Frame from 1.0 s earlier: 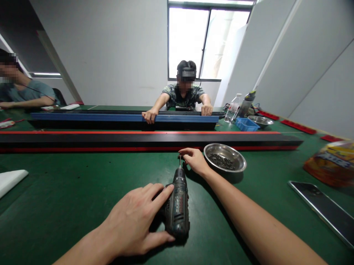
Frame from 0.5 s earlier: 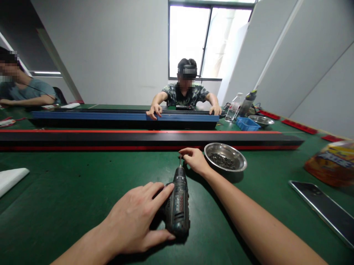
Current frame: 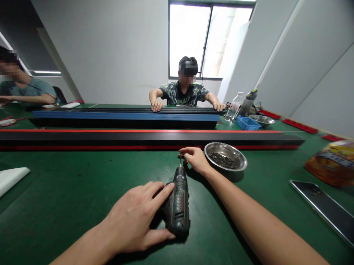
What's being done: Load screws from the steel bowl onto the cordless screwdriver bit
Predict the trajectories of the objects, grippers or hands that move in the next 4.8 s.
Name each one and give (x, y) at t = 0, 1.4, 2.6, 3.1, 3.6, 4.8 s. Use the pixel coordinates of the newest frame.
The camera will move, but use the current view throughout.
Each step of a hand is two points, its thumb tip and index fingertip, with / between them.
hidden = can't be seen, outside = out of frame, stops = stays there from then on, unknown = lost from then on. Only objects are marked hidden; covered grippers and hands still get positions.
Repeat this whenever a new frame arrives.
black cordless screwdriver: (178, 205) (174, 190) (173, 187) (173, 188) (174, 195) (175, 204)
small dark screw: (181, 155) (173, 150) hidden hidden hidden hidden
left hand: (171, 234)/(175, 187) (171, 211)/(170, 177) (168, 207)/(169, 175) (166, 207)/(168, 176) (166, 216)/(170, 181) (164, 231)/(172, 187)
right hand: (184, 155)/(178, 152) (183, 156)/(178, 154) (213, 141)/(220, 151) (218, 164)/(220, 164) (219, 161)/(220, 160) (180, 153)/(178, 155)

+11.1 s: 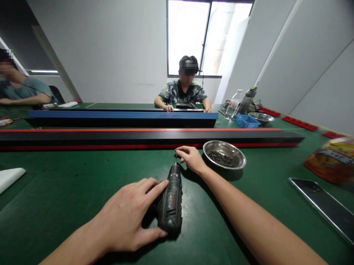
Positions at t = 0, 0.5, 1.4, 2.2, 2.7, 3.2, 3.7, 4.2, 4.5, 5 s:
left hand: (161, 228)/(171, 185) (162, 229)/(171, 184) (164, 227)/(164, 195) (162, 227)/(164, 195) (163, 227)/(164, 196) (163, 226)/(165, 193) (162, 226)/(165, 190) (164, 227)/(166, 188) (164, 227)/(167, 186) (164, 226)/(167, 180)

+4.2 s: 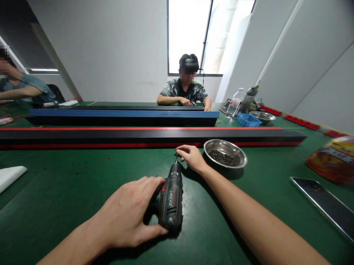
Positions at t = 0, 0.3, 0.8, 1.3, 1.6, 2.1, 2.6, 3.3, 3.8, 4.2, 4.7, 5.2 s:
black cordless screwdriver: (171, 200) (171, 200) (172, 200) (171, 188) (170, 185) (170, 185) (170, 185) (171, 194) (172, 195) (172, 198) stops
small dark screw: (176, 152) (176, 153) (177, 152) (171, 148) (169, 147) hidden hidden hidden hidden hidden hidden hidden
small dark screw: hidden hidden hidden hidden hidden hidden hidden hidden hidden (189, 145) (177, 148) (178, 151)
left hand: (164, 225)/(167, 186) (164, 225)/(167, 184) (165, 224)/(168, 178) (166, 209)/(166, 174) (165, 205)/(166, 172) (164, 205)/(164, 177) (164, 204)/(161, 178) (164, 217)/(164, 184) (164, 219)/(165, 185) (164, 222)/(167, 186) (165, 225)/(167, 187) (166, 226)/(166, 189)
right hand: (177, 151)/(174, 152) (177, 151)/(174, 151) (177, 151)/(174, 151) (178, 150)/(175, 148) (178, 151)/(175, 149) (177, 152)/(173, 151) (192, 134)/(195, 144) (217, 164)/(220, 161) (213, 151)/(213, 152) (189, 144)/(189, 147) (177, 146)/(177, 148) (178, 148)/(177, 149)

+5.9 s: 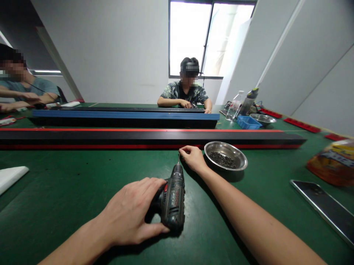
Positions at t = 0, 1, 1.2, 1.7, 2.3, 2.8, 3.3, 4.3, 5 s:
black cordless screwdriver: (174, 200) (173, 201) (173, 201) (174, 200) (174, 200) (174, 201) (174, 200) (171, 187) (171, 186)
small dark screw: (179, 153) (179, 153) (179, 153) (179, 152) (179, 153) (180, 153) (179, 154) (172, 149) hidden
left hand: (167, 225)/(168, 187) (165, 225)/(165, 189) (165, 224)/(164, 189) (166, 225)/(161, 193) (164, 224)/(163, 190) (166, 226)/(165, 190) (167, 226)/(166, 191) (168, 208)/(164, 175) (168, 207)/(165, 176)

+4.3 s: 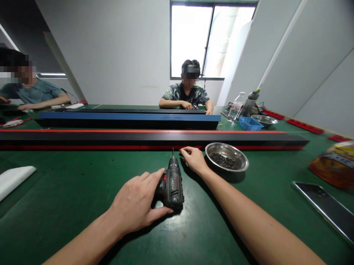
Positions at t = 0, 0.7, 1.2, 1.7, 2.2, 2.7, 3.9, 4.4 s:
black cordless screwdriver: (173, 186) (172, 185) (172, 185) (174, 193) (174, 194) (174, 194) (175, 194) (175, 198)
left hand: (169, 207)/(165, 174) (169, 205)/(167, 176) (170, 207)/(166, 177) (171, 220)/(168, 183) (172, 220)/(168, 185) (172, 221)/(167, 186) (170, 221)/(166, 187) (169, 224)/(168, 188)
right hand: (182, 150)/(178, 152) (182, 151)/(178, 153) (181, 152)/(177, 153) (197, 142)/(203, 152) (215, 158)/(218, 159) (219, 157)/(218, 158) (218, 154)/(217, 155) (187, 142)/(187, 147)

